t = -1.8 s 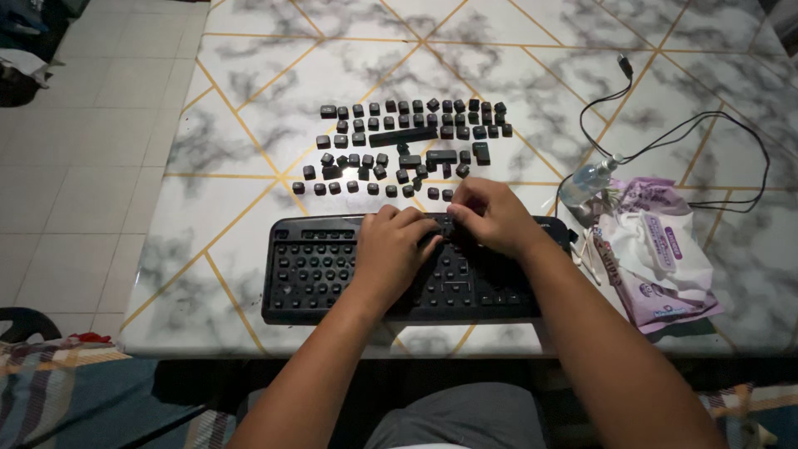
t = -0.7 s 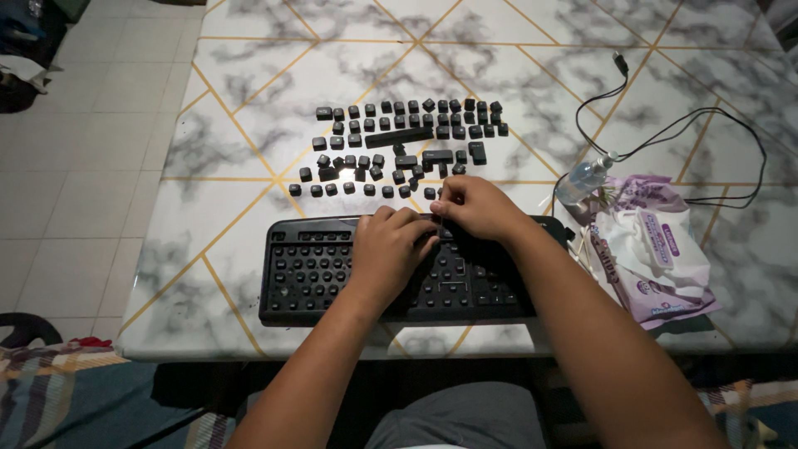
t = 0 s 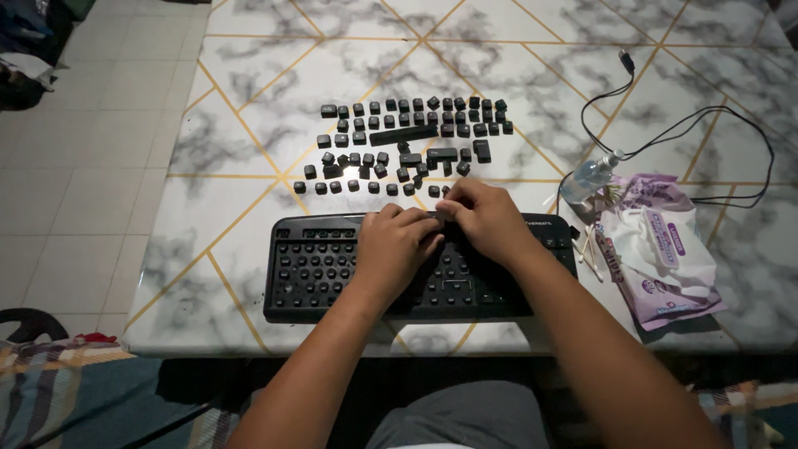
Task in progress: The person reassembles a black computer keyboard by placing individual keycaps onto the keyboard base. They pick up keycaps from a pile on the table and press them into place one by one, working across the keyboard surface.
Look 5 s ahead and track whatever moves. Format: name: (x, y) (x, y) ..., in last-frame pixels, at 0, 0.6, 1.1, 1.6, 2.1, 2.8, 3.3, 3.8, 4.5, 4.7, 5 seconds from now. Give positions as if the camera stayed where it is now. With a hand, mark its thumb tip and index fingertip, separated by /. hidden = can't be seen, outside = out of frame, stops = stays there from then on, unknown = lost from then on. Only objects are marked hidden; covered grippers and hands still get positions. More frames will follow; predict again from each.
small thin screwdriver: hidden (446, 217) (446, 220) (446, 220) (478, 186) (475, 186) (470, 187) (459, 210) (460, 218) (467, 226) (460, 218)
black square keycap: hidden hidden hidden (442, 230) (444, 205) (432, 205) stops
left hand: (439, 239)/(435, 227) (440, 239)/(439, 229) (442, 240)/(438, 230) (442, 242)/(440, 232) (445, 209)/(444, 200) (430, 210)/(432, 199) (424, 202)/(428, 202) (453, 249)/(446, 223) (452, 240)/(451, 227) stops
right hand: (443, 207)/(451, 206) (438, 205)/(451, 205) (437, 206)/(455, 208) (439, 203)/(458, 209) (488, 164)/(486, 174) (485, 166)/(484, 175) (477, 171)/(475, 179) (458, 195)/(465, 200) (459, 207)/(466, 209) (468, 217)/(477, 216) (457, 207)/(469, 209)

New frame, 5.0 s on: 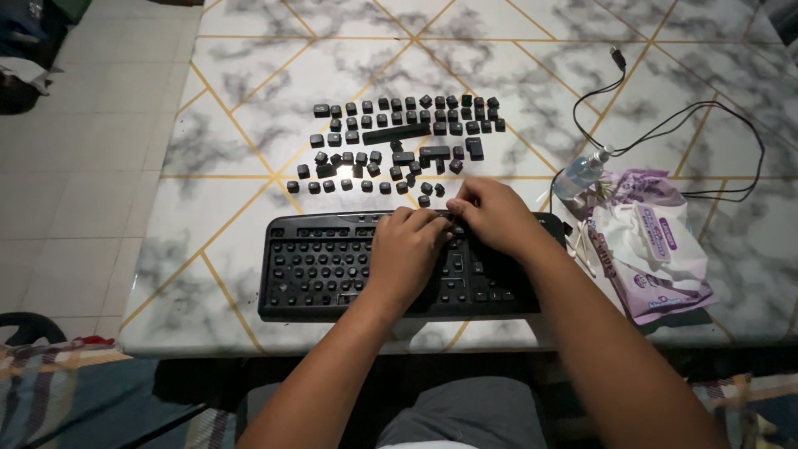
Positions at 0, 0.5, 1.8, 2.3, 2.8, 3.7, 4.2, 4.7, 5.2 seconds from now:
small thin screwdriver: (454, 216) (451, 217) (466, 198) (462, 198) (462, 199) (462, 212) stops
black square keycap: hidden (447, 232) (401, 204) stops
left hand: (447, 237)/(444, 225) (448, 239)/(446, 225) (403, 212)/(398, 203) (403, 210)/(400, 201) (404, 209)/(400, 197) (458, 241)/(456, 225) stops
right hand: (450, 205)/(463, 206) (442, 203)/(463, 207) (471, 173)/(472, 186) (469, 178)/(469, 187) (469, 177)/(470, 187) (460, 195)/(472, 202) (468, 207)/(473, 205) (460, 197)/(471, 199) (462, 203)/(470, 204)

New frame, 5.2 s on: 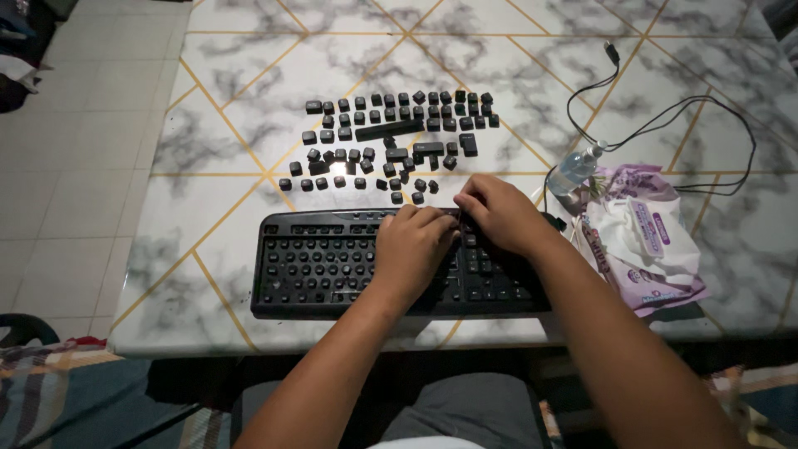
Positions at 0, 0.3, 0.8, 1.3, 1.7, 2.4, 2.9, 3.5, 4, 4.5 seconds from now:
small thin screwdriver: (461, 212) (465, 206) (472, 199) (471, 199) (470, 199) (472, 194) (461, 188) stops
black square keycap: (454, 229) (452, 228) (398, 196) (375, 196) stops
left hand: (454, 237)/(453, 226) (455, 234)/(451, 225) (398, 206)/(396, 199) (377, 197)/(371, 190) (372, 204)/(368, 195) (402, 201)/(394, 198) (458, 228)/(456, 213) (462, 236)/(462, 222) (461, 233)/(466, 224) (460, 230)/(462, 222)
right hand: (459, 200)/(467, 201) (465, 190)/(471, 196) (475, 181)/(480, 193) (473, 181)/(480, 193) (472, 184)/(478, 194) (480, 176)/(482, 184) (470, 192)/(476, 191) (470, 213)/(471, 206) (472, 234)/(470, 220) (471, 232)/(475, 224)

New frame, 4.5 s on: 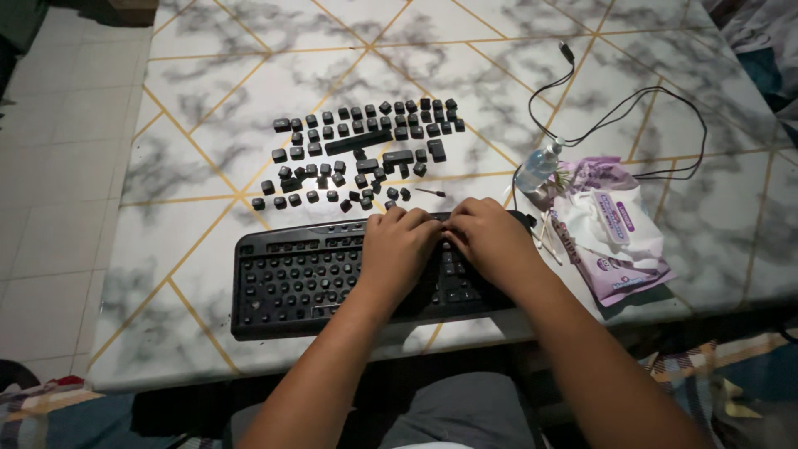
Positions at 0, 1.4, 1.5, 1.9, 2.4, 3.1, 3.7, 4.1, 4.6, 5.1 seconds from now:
small thin screwdriver: (431, 192) (431, 192) (432, 191) (440, 187) (456, 215) (453, 217) (450, 219) (451, 219) (451, 211) (451, 205)
black square keycap: hidden hidden hidden hidden hidden hidden hidden (446, 228) (438, 220) (423, 203)
left hand: (436, 236)/(438, 228) (441, 238)/(443, 227) (440, 239)/(442, 227) (442, 239)/(443, 227) (443, 239)/(439, 227) (443, 241)/(442, 225) (442, 240)/(437, 234) (442, 238)/(437, 235) (441, 226)/(437, 218) (422, 206)/(418, 199)
right hand: (447, 237)/(451, 229) (445, 202)/(445, 190) (443, 198)/(445, 184) (445, 191)/(449, 187) (470, 212)/(463, 207) (460, 214)/(458, 207) (456, 215)/(453, 207) (457, 214)/(457, 207) (460, 207)/(460, 203) (461, 200)/(463, 198)

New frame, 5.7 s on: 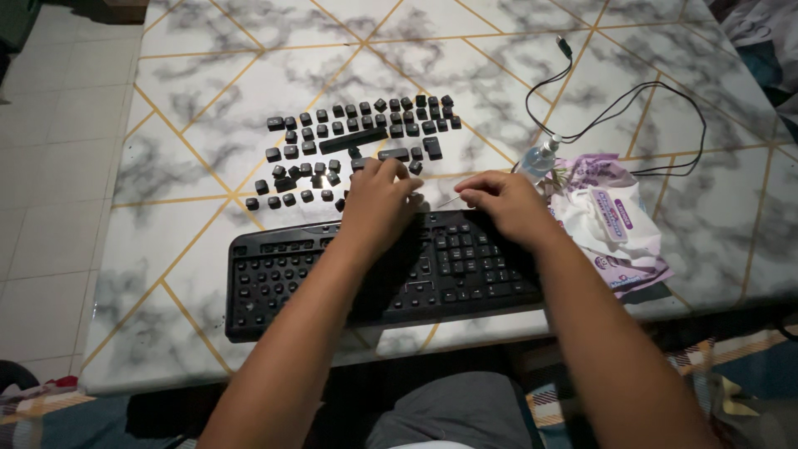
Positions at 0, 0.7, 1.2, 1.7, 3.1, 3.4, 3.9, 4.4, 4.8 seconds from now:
small thin screwdriver: (454, 198) (463, 223) (464, 222) (461, 222) (457, 207) (474, 210) (469, 216) stops
black square keycap: hidden hidden hidden (454, 228) (426, 201) stops
left hand: (418, 201)/(419, 186) (451, 242)/(449, 230) (450, 242)/(452, 230) (448, 239)/(449, 234) (419, 202)/(426, 197) (441, 211)/(438, 205) (456, 238)/(454, 225) (446, 239)/(449, 236) (447, 237)/(450, 234)
right hand: (464, 195)/(460, 191) (472, 219)/(469, 213) (473, 217)/(470, 212) (469, 216)/(467, 211) (467, 200)/(469, 201) (483, 202)/(486, 203) (473, 209)/(480, 207) (478, 212)/(484, 210) (472, 208)/(478, 206)

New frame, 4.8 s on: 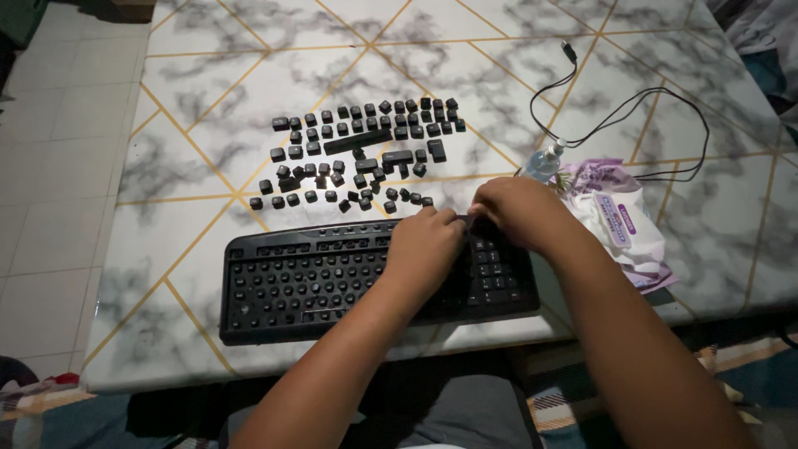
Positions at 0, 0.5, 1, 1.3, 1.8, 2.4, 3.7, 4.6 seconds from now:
small thin screwdriver: (471, 221) (467, 216) (471, 197) (471, 198) (471, 199) (468, 202) (470, 216) (452, 236)
black square keycap: hidden (465, 227) (462, 221) (461, 221) (442, 185) hidden (444, 186) (444, 186)
left hand: (450, 239)/(453, 236) (460, 240)/(460, 234) (454, 233)/(454, 229) (454, 231)/(451, 228) (439, 187)/(439, 182) (454, 211)/(449, 202) (443, 258)/(441, 237) (443, 256)/(441, 246)
right hand: (475, 210)/(482, 208) (473, 214)/(480, 212) (483, 198)/(488, 197) (482, 198)/(487, 199) (481, 199)/(487, 200) (476, 196)/(481, 194) (477, 210)/(472, 205) (472, 230)/(459, 228)

